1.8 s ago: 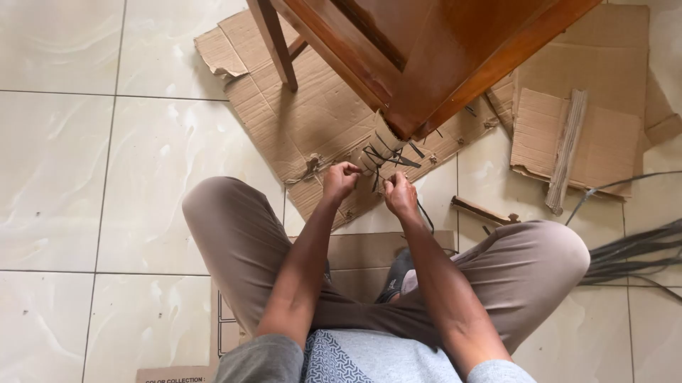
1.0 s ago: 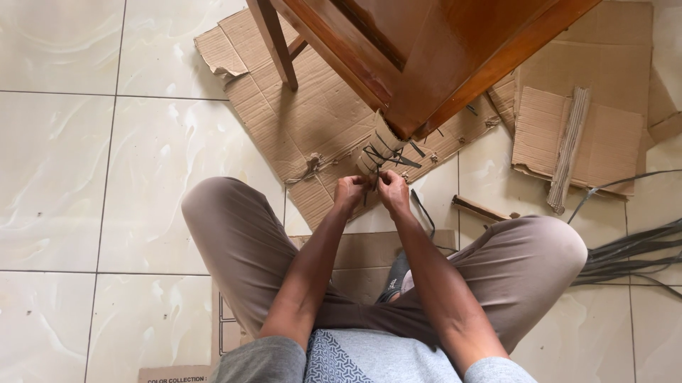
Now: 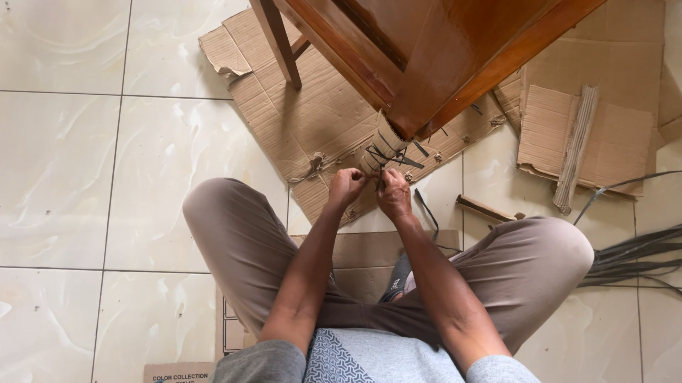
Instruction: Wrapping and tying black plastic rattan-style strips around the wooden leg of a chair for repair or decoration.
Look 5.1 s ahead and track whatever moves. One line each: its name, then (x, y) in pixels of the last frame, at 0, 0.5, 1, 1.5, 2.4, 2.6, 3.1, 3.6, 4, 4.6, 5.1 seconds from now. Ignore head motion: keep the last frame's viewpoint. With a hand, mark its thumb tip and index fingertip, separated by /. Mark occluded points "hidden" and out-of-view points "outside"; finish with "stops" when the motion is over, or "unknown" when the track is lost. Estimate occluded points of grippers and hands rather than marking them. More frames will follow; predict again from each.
short black plastic strip: (374, 176) (372, 173) (372, 171) (373, 172) (373, 173) (373, 173) (373, 173) (372, 173) (372, 170) (372, 167) (365, 162)
left hand: (365, 182)/(367, 178) (366, 169)/(369, 174) (368, 175)/(368, 175) (368, 177)/(370, 178) (369, 177)/(371, 179) (369, 177)/(372, 178) (370, 182)/(372, 175) (370, 178)/(372, 174) (361, 173)/(363, 170) (365, 174)/(367, 170) (386, 183)/(386, 181)
right hand: (377, 179)/(379, 180) (375, 175)/(377, 181) (372, 176)/(374, 179) (374, 175)/(376, 175) (375, 174)/(377, 178) (374, 178)/(374, 178) (375, 180)/(374, 178) (377, 180)/(375, 180) (378, 179)/(379, 181) (378, 170)/(375, 173) (413, 176)/(409, 178)

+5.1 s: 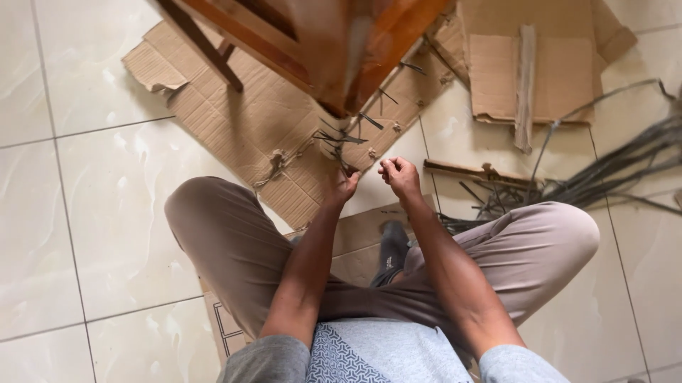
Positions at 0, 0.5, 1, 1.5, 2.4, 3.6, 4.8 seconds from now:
short black plastic strip: hidden hidden hidden (514, 194) (394, 167) (373, 164) (360, 150)
left hand: (360, 173)/(359, 171) (391, 181)/(391, 179) (394, 186)/(393, 185) (396, 189)/(395, 187) (395, 185)/(396, 186) (366, 166)/(361, 165) (326, 168)/(325, 164)
right hand: (384, 161)/(381, 164) (436, 195)/(439, 192) (462, 203)/(472, 196) (489, 197)/(498, 198) (398, 170)/(393, 166) (395, 149)/(392, 153) (371, 147)/(370, 143)

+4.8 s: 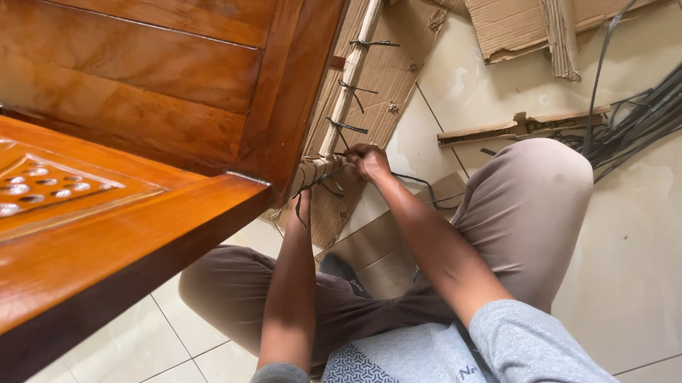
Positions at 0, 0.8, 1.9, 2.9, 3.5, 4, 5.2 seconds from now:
short black plastic strip: (339, 161) (331, 188) (337, 206) (325, 197) (327, 201) (323, 194) (323, 193)
left hand: (310, 189)/(311, 182) (312, 187)/(312, 183) (332, 204)/(328, 199) (318, 208)/(323, 201) (324, 203)/(328, 198) (314, 195)/(317, 189) (321, 200)/(324, 193)
right hand: (346, 157)/(345, 153) (340, 188)/(335, 183) (343, 214)/(341, 210) (331, 198)/(337, 196) (323, 188)/(323, 183) (323, 198)/(322, 196) (325, 197)/(326, 197)

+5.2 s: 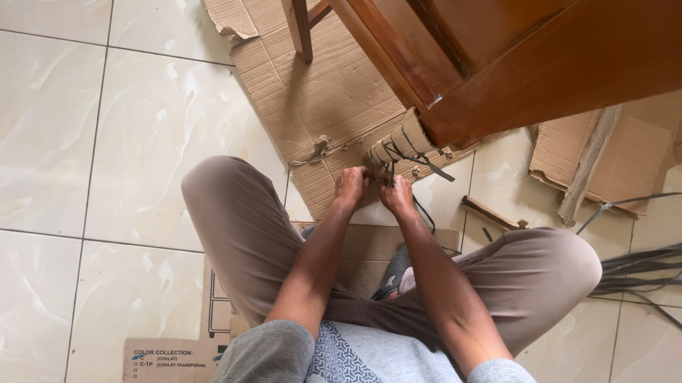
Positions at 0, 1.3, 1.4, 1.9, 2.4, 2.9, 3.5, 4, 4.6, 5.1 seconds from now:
right hand: (383, 181)/(379, 182) (396, 183)/(397, 185) (394, 188)/(394, 187) (385, 179)/(390, 181) (381, 171)/(383, 171) (383, 176)/(380, 174) (380, 175)/(384, 179) (382, 173)/(382, 170) (381, 177)/(377, 175) (386, 177)/(378, 174)

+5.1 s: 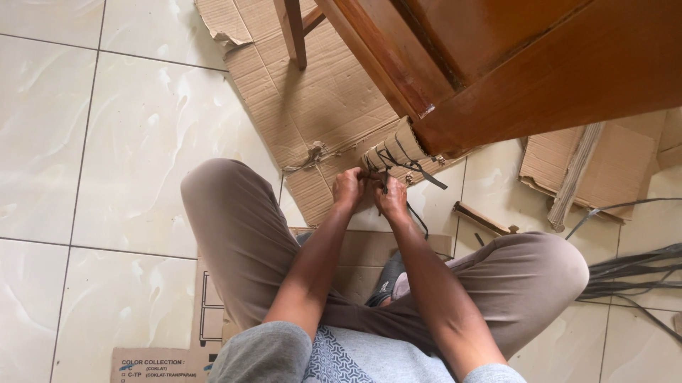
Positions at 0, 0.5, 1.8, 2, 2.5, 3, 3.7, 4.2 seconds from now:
varnished wooden chair: (464, 66) (464, 66) (464, 66) (464, 66) (464, 66) (464, 66) (464, 66) outside
left hand: (361, 182)/(367, 177) (356, 170)/(358, 167) (365, 167)/(365, 160) (367, 154)/(365, 149) (379, 116)/(381, 109) (422, 139)/(417, 113) outside outside
right hand: (380, 183)/(373, 179) (384, 182)/(383, 182) (426, 163)/(415, 162) (448, 159)/(438, 158) (507, 169)/(504, 154) (446, 176)/(488, 133) (450, 153)/(479, 128) (448, 150)/(471, 121)

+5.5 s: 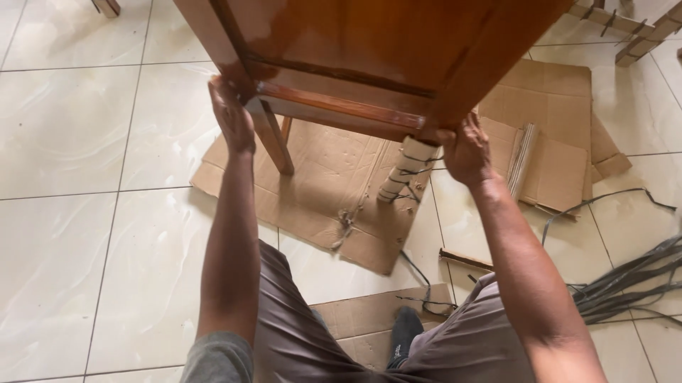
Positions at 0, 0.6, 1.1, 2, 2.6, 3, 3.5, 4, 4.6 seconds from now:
varnished wooden chair: (357, 64) (393, 61) (381, 70) (376, 86) (356, 106) stops
short black plastic strip: (390, 197) (415, 178) (420, 165) (429, 164) stops
large flattened cardboard sheet: (325, 181) (347, 172) (350, 173) (348, 183) (342, 202) stops
narrow folded corrugated cardboard strip: (522, 163) (522, 163) (522, 163) (522, 163) (522, 163) (522, 163) (533, 172) (492, 178) (406, 209)
left hand: (219, 81)/(239, 78) (284, 135)/(284, 126) (294, 143)/(307, 127) (359, 183)/(354, 168) (397, 260)/(400, 244) (388, 283)/(390, 270) (373, 283)/(377, 271) (377, 269)/(383, 256) (381, 227)/(380, 220)
right hand: (438, 131)/(442, 120) (447, 123)/(491, 108) (464, 117)/(494, 95) (457, 161)/(452, 152) (441, 251)/(442, 246) (481, 240)/(492, 233) (504, 235)/(510, 224) (453, 233)/(450, 226) (397, 232)/(400, 215)

